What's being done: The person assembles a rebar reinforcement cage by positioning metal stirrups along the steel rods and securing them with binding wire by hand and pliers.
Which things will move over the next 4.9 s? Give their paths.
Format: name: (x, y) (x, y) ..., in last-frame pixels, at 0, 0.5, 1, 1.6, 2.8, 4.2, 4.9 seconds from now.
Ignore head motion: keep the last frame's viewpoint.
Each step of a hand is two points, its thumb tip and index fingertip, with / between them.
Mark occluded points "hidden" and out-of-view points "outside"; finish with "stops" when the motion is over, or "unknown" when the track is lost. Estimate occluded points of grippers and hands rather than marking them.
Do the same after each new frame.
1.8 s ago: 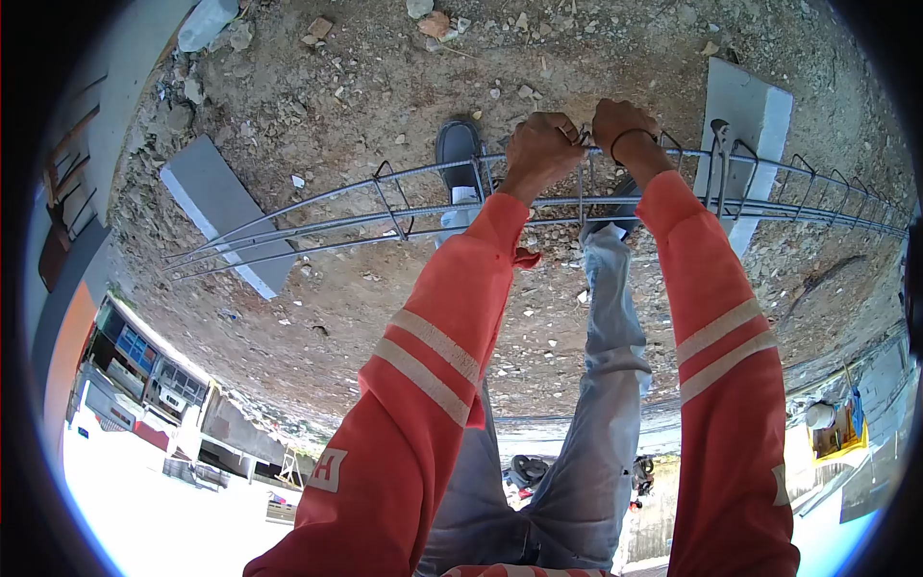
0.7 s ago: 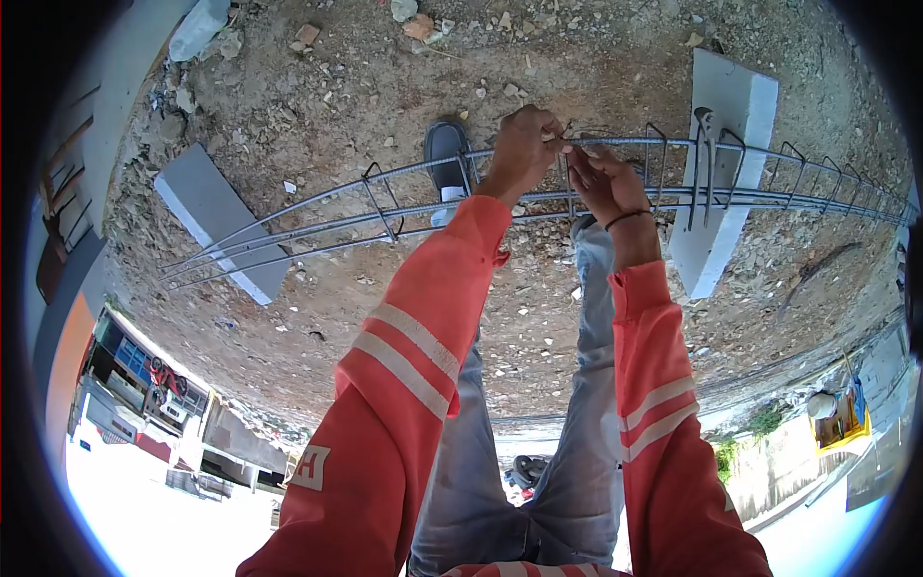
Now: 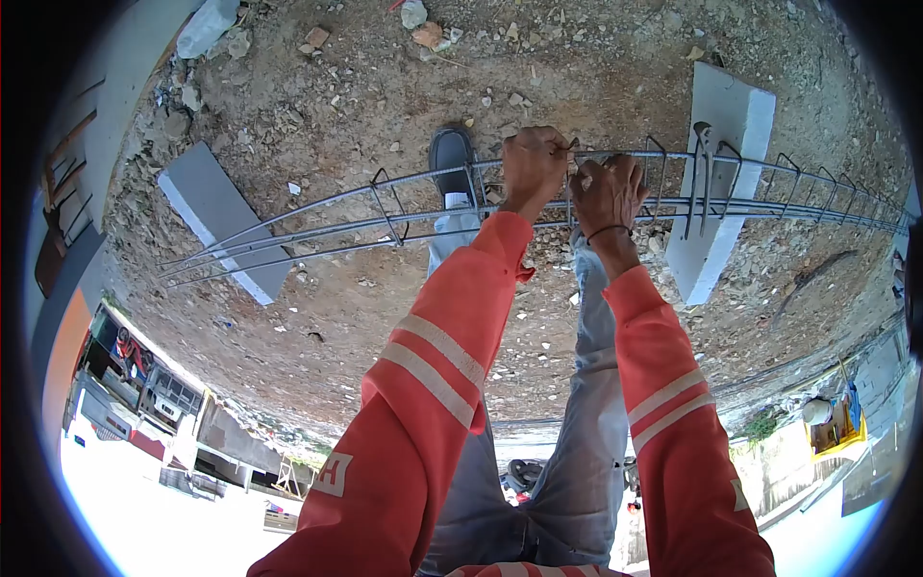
metal pincer pliers: (699, 169) (699, 169) (699, 169) (699, 169) (699, 169) (699, 168) (619, 145)
thin binding wire: (573, 153) (572, 152) (573, 158) (575, 156) (569, 133) (576, 150) (587, 149)
left hand: (569, 153)/(563, 148) (570, 153)/(561, 149) (571, 157)/(565, 149) (572, 159)/(565, 153) (564, 146)/(536, 125) (584, 163)/(571, 147) (577, 162)/(569, 142)
right hand: (580, 178)/(586, 173) (577, 178)/(585, 175) (573, 176)/(579, 175) (580, 173)/(578, 168) (595, 131)/(583, 116) (688, 188)/(712, 177) (688, 148)/(644, 120)

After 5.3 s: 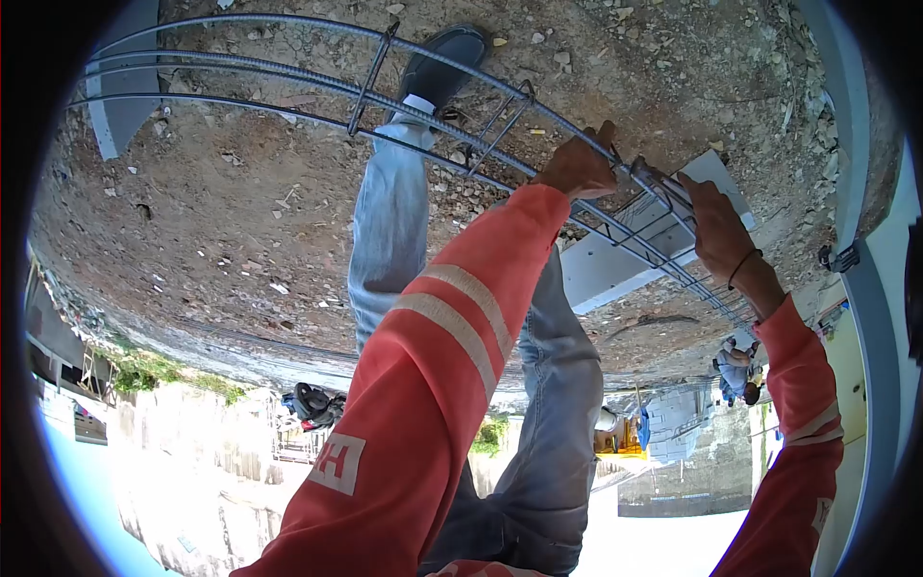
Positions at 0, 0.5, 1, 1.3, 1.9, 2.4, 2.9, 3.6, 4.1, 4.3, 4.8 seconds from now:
left hand: (603, 165)/(604, 145) (621, 174)/(605, 139) (622, 173)/(608, 143) (614, 172)/(605, 142) (610, 175)/(606, 147) stops
right hand: (700, 221)/(682, 176) (700, 216)/(685, 177) (684, 232)/(683, 204) (696, 222)/(703, 199) (721, 240)/(711, 198) (693, 232)/(696, 223) (689, 261)/(693, 230) (730, 225)/(728, 208) (728, 226)/(726, 212) (718, 246)/(713, 217) (703, 233)/(715, 211)

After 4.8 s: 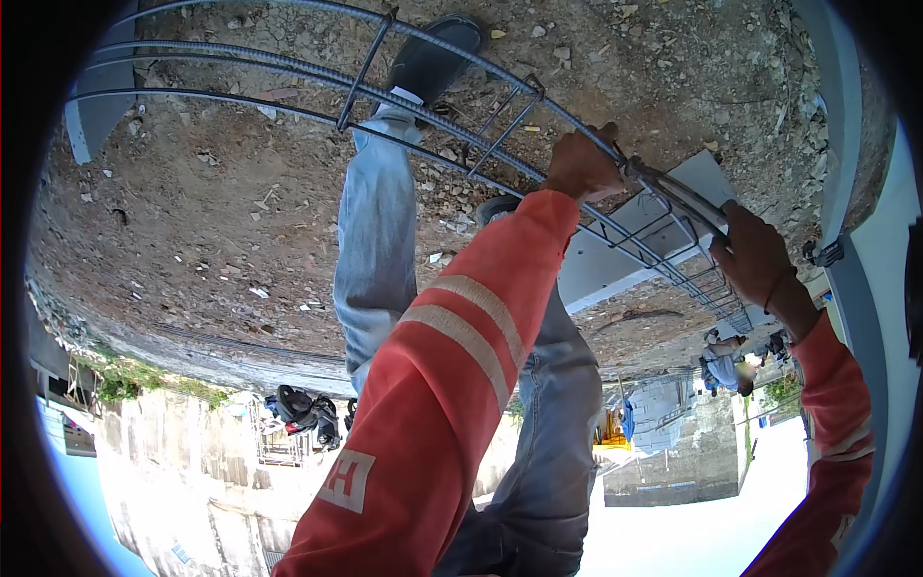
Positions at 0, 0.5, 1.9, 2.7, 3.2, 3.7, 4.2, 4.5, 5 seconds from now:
metal pincer pliers: (678, 199) (677, 209) (681, 194) (651, 349) (655, 387) (662, 304) (659, 282) stops
thin binding wire: (625, 164) (620, 163) (623, 164) (622, 293) (540, 315) (477, 304) (550, 272) (525, 243) (602, 303)
left hand: (608, 175)/(604, 147) (615, 174)/(607, 148) (616, 172)/(605, 148) (625, 296)/(622, 289) (536, 321)/(536, 313) (480, 313)/(463, 305) (546, 275)/(531, 273) (535, 230)/(537, 222) (592, 311)/(579, 300)
right hand: (709, 240)/(721, 218) (700, 275)/(710, 276) (707, 242)/(714, 225) (638, 388)/(619, 371) (612, 402)/(606, 401) (629, 306)/(632, 302) (592, 287)/(601, 284) (524, 257)/(536, 254) (585, 303)/(595, 296)

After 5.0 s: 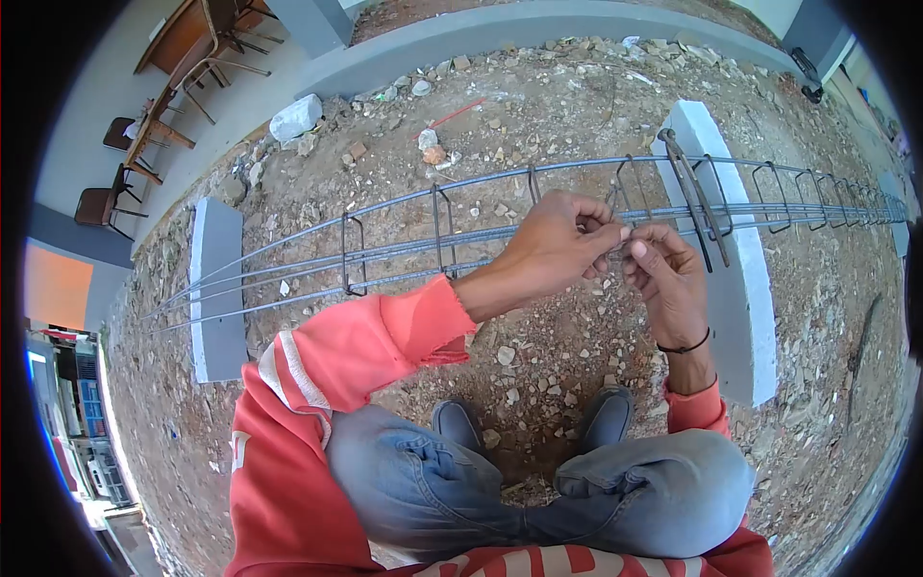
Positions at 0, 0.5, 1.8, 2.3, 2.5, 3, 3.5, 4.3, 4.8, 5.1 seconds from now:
thin binding wire: (626, 219) outside (561, 225) (552, 282) (543, 280) (557, 268) (631, 238) (652, 240) (551, 281) (536, 297)
left hand: (625, 232)/(611, 250) outside (520, 233)/(545, 250) (558, 278)/(561, 270) (539, 267)/(541, 259) (554, 210)/(534, 210) (551, 196)/(538, 204) (538, 200)/(517, 199) (551, 272)/(563, 265) (528, 270)/(541, 269)
right hand: (630, 250)/(632, 236) outside (675, 166)/(640, 171) (552, 276)/(544, 302) (547, 289)/(538, 309) (559, 277)/(560, 276) (618, 256)/(626, 244) (651, 248)/(650, 256) (553, 291)/(541, 310) (551, 308)/(537, 314)

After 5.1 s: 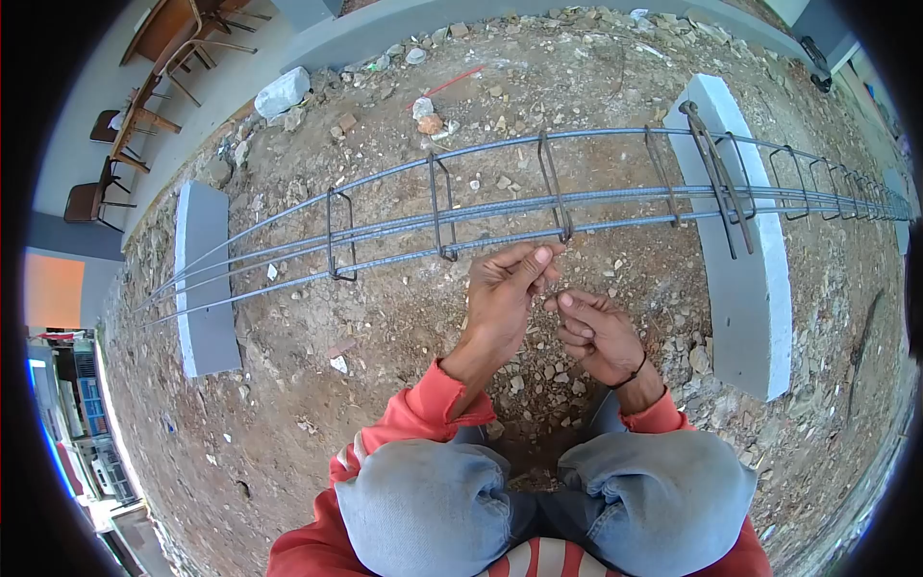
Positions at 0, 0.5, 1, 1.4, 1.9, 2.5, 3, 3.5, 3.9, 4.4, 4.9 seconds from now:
thin binding wire: (551, 283) (557, 259) (568, 244) (569, 237) (577, 228) (579, 228) (578, 235) (579, 234) (580, 236) (581, 235) (582, 246)
left hand: (543, 251)/(557, 251) (540, 224)/(526, 210) (573, 229)/(554, 223) stops
right hand: (567, 295)/(552, 302) (575, 280)/(564, 284) (568, 246)/(558, 248) (567, 246)/(557, 254) (598, 220)/(601, 212) (593, 232)/(594, 224) (589, 250)/(581, 223) (621, 250)/(611, 225) (630, 241)/(622, 219) (629, 229)/(619, 219) (584, 268)/(589, 282)

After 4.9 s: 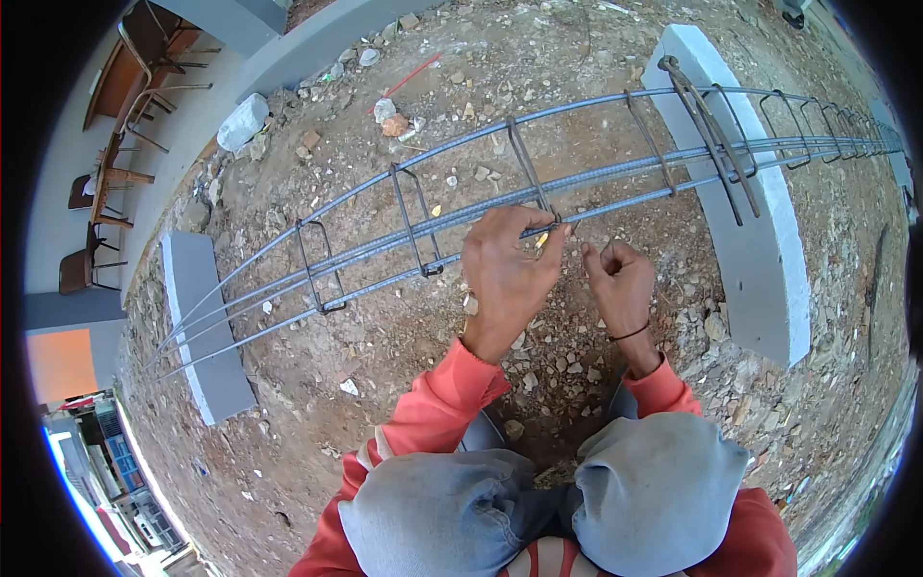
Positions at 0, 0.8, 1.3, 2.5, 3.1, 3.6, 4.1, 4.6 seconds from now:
metal pincer pliers: (710, 131) (710, 131) (710, 131) (695, 105) (650, 248) (626, 256) (611, 261) (590, 289)
thin binding wire: (574, 237) (556, 251) (572, 239) (561, 233) (561, 233) (561, 233) (558, 236) (573, 237)
left hand: (558, 227)/(543, 221) (547, 255)/(550, 241) (565, 244)/(552, 233) (549, 157)/(545, 171) (549, 150)/(550, 166) (551, 147)/(552, 164) (548, 145)/(547, 167) (549, 150)/(542, 173)
right hand: (580, 257)/(588, 271) (561, 274)/(567, 275) (594, 237)/(589, 245) (703, 138)/(720, 137) (693, 303)/(679, 295) (680, 295)/(660, 290) (671, 292)/(656, 291) (585, 329)/(607, 308)

